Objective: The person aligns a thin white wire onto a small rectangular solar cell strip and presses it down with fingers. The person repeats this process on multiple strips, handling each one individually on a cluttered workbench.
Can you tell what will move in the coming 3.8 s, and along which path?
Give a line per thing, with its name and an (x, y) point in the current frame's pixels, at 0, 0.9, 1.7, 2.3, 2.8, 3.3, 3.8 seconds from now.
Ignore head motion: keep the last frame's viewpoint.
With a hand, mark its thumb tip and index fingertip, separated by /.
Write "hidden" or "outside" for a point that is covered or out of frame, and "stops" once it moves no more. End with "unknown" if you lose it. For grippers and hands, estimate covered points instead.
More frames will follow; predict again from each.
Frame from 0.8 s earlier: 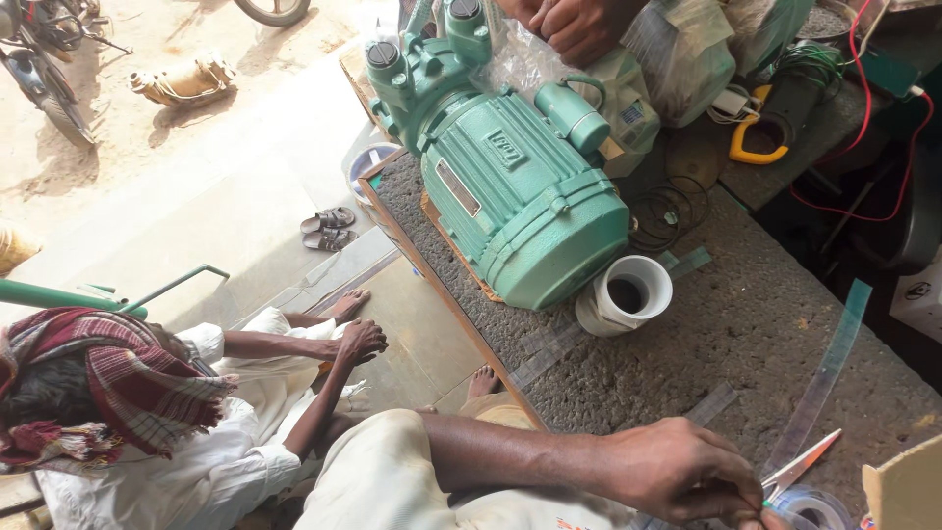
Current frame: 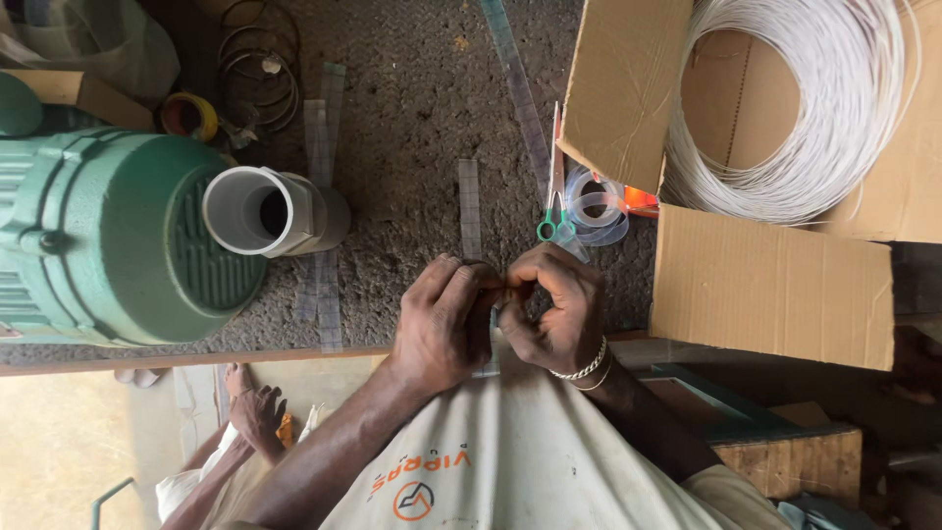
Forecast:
bunch of translucent plastic strips with blue grid lines: (487, 317) (472, 287) (440, 295) (491, 288) (474, 240) (470, 236) (453, 204)
left hand: (486, 295)/(495, 280) (465, 278)/(459, 247) (479, 292)/(488, 276) (496, 246)/(490, 226) (407, 256)/(404, 236) (473, 223)/(473, 200) (450, 115)/(396, 41)
right hand: (507, 300)/(519, 287) (474, 235)/(480, 225) (501, 295)/(513, 287) (534, 240)/(474, 237) (470, 285)/(456, 233) (458, 271)/(450, 233) (477, 220)/(489, 183)

